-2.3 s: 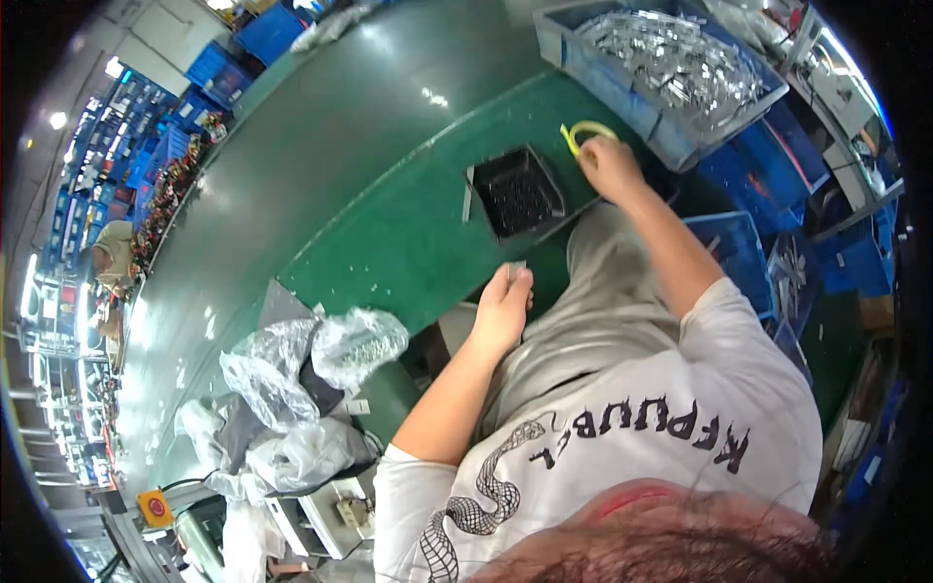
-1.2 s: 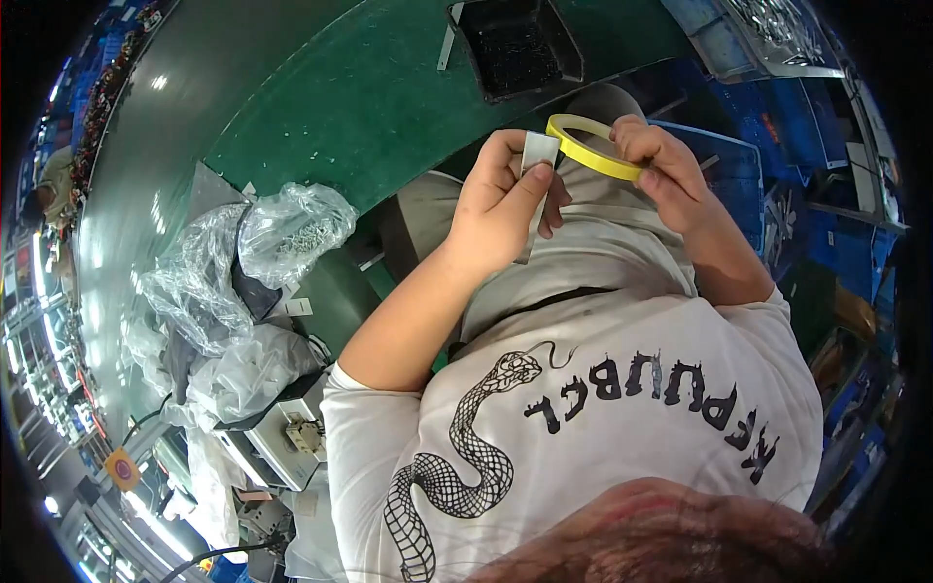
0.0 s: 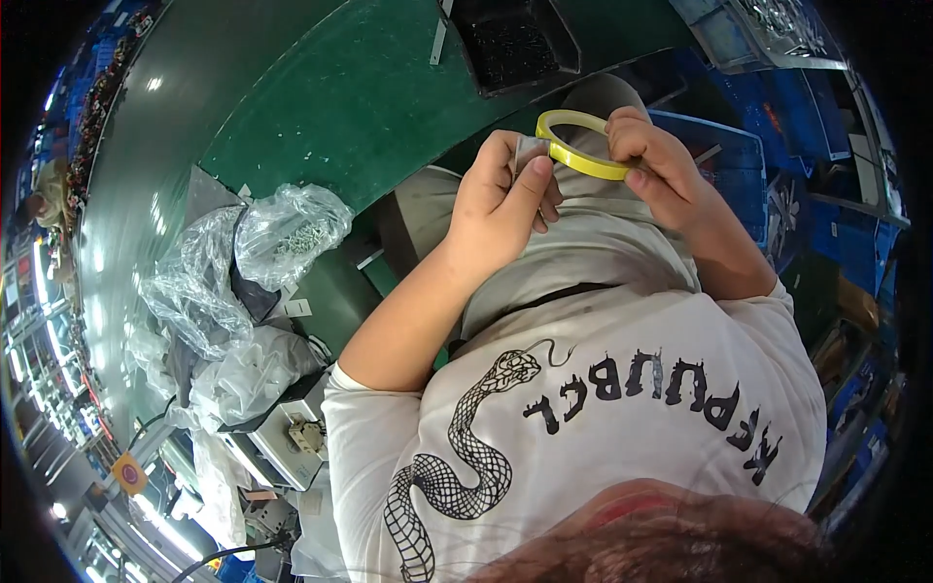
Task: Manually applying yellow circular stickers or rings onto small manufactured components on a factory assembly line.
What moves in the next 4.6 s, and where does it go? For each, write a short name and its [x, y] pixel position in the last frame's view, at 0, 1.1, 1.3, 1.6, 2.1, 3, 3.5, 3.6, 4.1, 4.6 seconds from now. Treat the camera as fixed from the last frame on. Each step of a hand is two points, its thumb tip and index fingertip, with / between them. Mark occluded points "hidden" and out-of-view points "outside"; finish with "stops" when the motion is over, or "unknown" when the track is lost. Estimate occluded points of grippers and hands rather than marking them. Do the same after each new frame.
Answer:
yellow tape roll: [586, 144] [577, 145] [583, 137] [594, 137] [598, 132] [585, 126] [603, 122] [601, 129] [596, 142] [596, 142]
flat metal strip: [526, 192] [518, 204] [517, 211] [519, 213] [512, 207] [501, 187] [500, 174] [497, 175] [495, 174] [522, 206]
left hand: [539, 162]/[542, 156] [539, 160]/[538, 178] [529, 158]/[535, 180] [525, 161]/[534, 183] [538, 168]/[510, 138] [520, 158]/[506, 152] [497, 139]/[493, 137] [504, 140]/[503, 135] [539, 164]/[536, 146] [518, 170]/[526, 160]
right hand: [629, 177]/[621, 163] [617, 175]/[609, 159] [612, 176]/[599, 168] [612, 182]/[578, 169] [600, 176]/[565, 152] [582, 174]/[548, 144] [601, 172]/[568, 144] [610, 176]/[581, 154] [634, 181]/[615, 170] [622, 183]/[602, 176]

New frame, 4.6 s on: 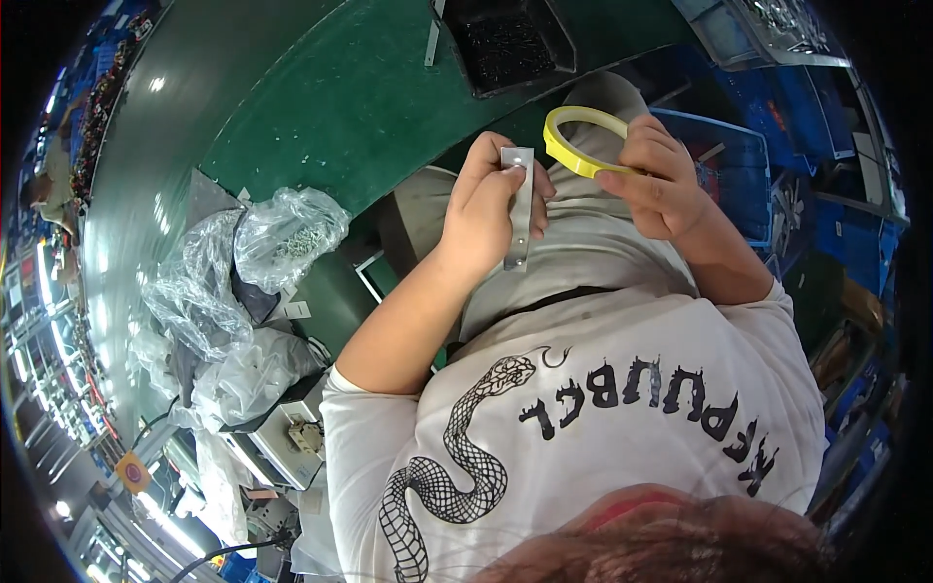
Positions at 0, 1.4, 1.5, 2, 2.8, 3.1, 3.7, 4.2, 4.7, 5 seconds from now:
yellow tape roll: [592, 143] [582, 151] [578, 151] [578, 130] [578, 131] [577, 135] [571, 135] [572, 135] [573, 127] [575, 141]
flat metal strip: [518, 208] [521, 209] [519, 210] [507, 201] [505, 209] [501, 206] [496, 190] [509, 189] [516, 186] [516, 202]
left hand: [513, 172]/[521, 161] [530, 161]/[533, 166] [532, 163]/[533, 170] [517, 155]/[521, 157] [520, 157]/[513, 156] [529, 159]/[515, 159] [506, 157]/[496, 163] [510, 156]/[504, 149] [512, 146]/[514, 133] [513, 158]/[521, 141]
right hand: [619, 184]/[597, 177] [612, 188]/[587, 184] [609, 191]/[582, 185] [592, 177]/[550, 151] [574, 178]/[536, 161] [573, 183]/[537, 164] [567, 183]/[530, 165] [567, 179]/[532, 162] [571, 172]/[531, 148] [577, 179]/[540, 152]

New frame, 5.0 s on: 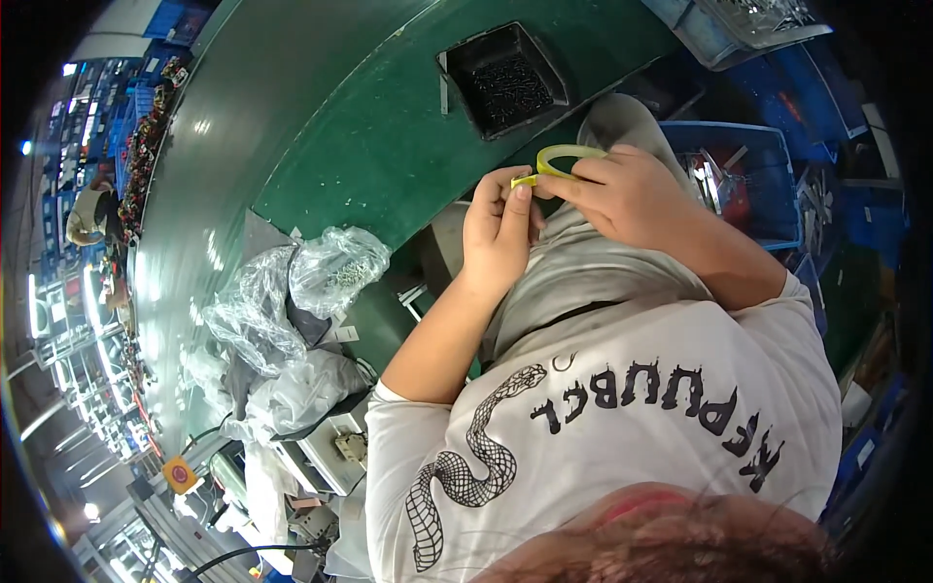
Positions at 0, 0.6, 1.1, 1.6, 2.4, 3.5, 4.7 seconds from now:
left hand: [521, 187]/[528, 171] [514, 184]/[532, 176] [507, 178]/[527, 176] [504, 176]/[507, 175] [527, 189]/[504, 167] [531, 187]/[531, 171] [538, 188]/[527, 177]

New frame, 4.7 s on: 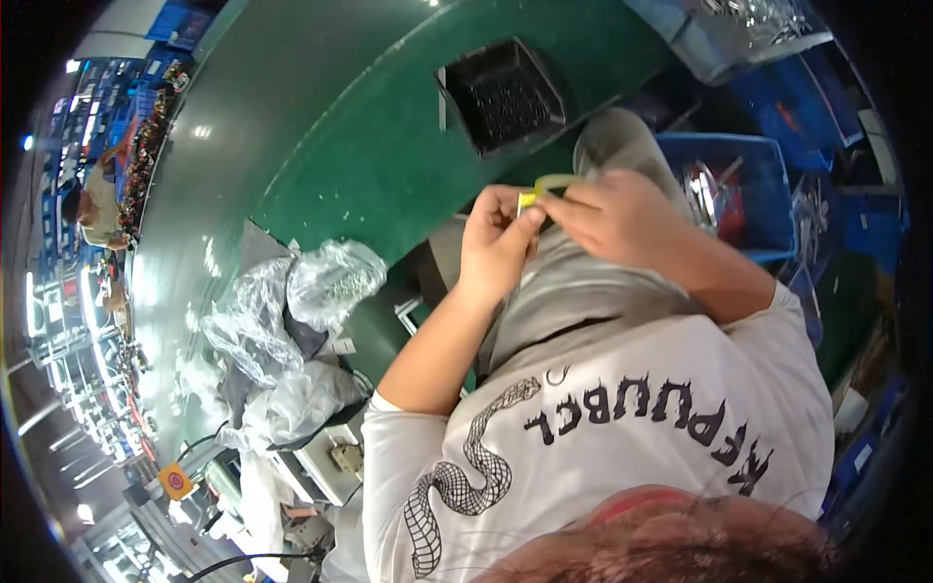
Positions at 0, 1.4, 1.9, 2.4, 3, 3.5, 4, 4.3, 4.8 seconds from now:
yellow tape roll: [564, 187] [587, 193] [578, 189] [546, 128] [501, 79] [509, 77] [522, 82] [555, 34] [591, 21]
flat metal strip: [526, 233] [529, 258] [527, 248] [484, 201] [446, 148] [443, 141] [429, 156] [430, 176] [442, 218]
left hand: [538, 213]/[528, 202] [522, 208]/[526, 206] [519, 204]/[523, 203] [487, 136]/[484, 146] [443, 86]/[434, 98] [439, 82]/[425, 93] [419, 94]/[413, 111] [365, 145]/[375, 142] [405, 163]/[412, 160]
right hand: [567, 227]/[542, 205] [581, 221]/[553, 206] [574, 216]/[544, 203] [545, 151]/[510, 137] [490, 113]/[479, 99] [480, 116]/[472, 103] [479, 126]/[470, 103] [520, 78]/[493, 53] [591, 60]/[597, 27]

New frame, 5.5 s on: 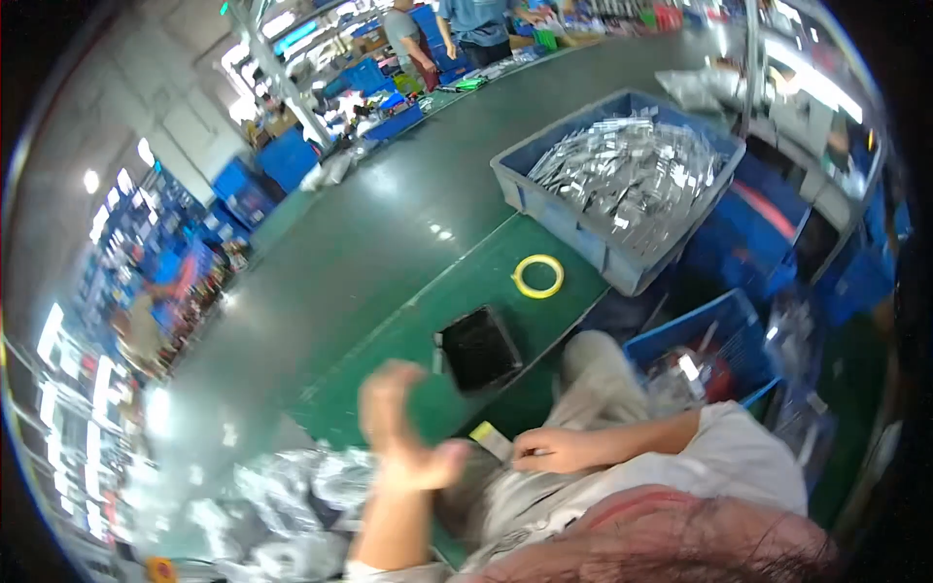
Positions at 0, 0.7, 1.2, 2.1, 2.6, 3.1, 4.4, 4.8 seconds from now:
flat metal strip: [497, 445] [540, 434] [518, 441] [539, 426] [536, 430] [528, 435] [541, 428] [554, 407]
left hand: [459, 457]/[392, 387] [254, 542]/[155, 474] [238, 541]/[125, 442] [207, 559]/[86, 472] [201, 551]/[76, 470] [214, 567]/[88, 497] outside [347, 576]/outside
right hand: [516, 470]/[518, 467] [548, 462]/[550, 459] [542, 460]/[547, 455] [555, 457]/[558, 454] [551, 460]/[555, 455] [552, 465]/[560, 460] [551, 452]/[554, 449] [565, 434]/[568, 432]

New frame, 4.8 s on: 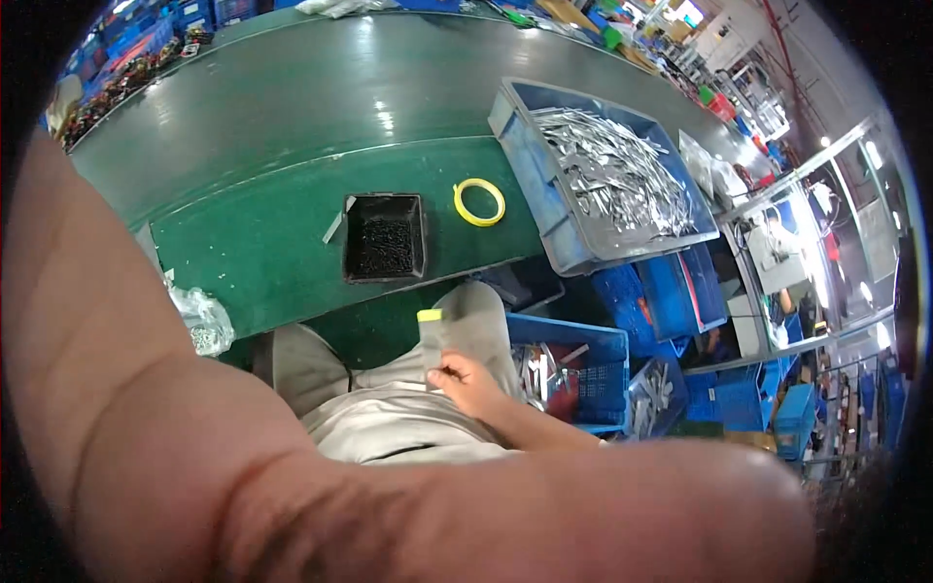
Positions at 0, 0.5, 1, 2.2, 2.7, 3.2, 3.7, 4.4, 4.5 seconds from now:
yellow tape roll: [480, 201] [480, 201] [480, 201] [480, 201] [489, 205] [483, 213] [486, 243] [417, 337] [411, 339]
flat metal strip: [432, 344] [577, 365] hidden hidden hidden hidden hidden hidden hidden
flat metal strip: hidden hidden hidden [389, 339] [373, 317] [373, 311] [356, 318] [376, 355] [376, 355]
right hand: [432, 376]/[434, 376] [564, 371]/[561, 375] [634, 203]/[639, 188] [388, 365]/[387, 338] [487, 225]/[509, 200] [476, 230]/[494, 232] [484, 267]/[488, 256] [431, 355]/[424, 335] [429, 356]/[416, 331]

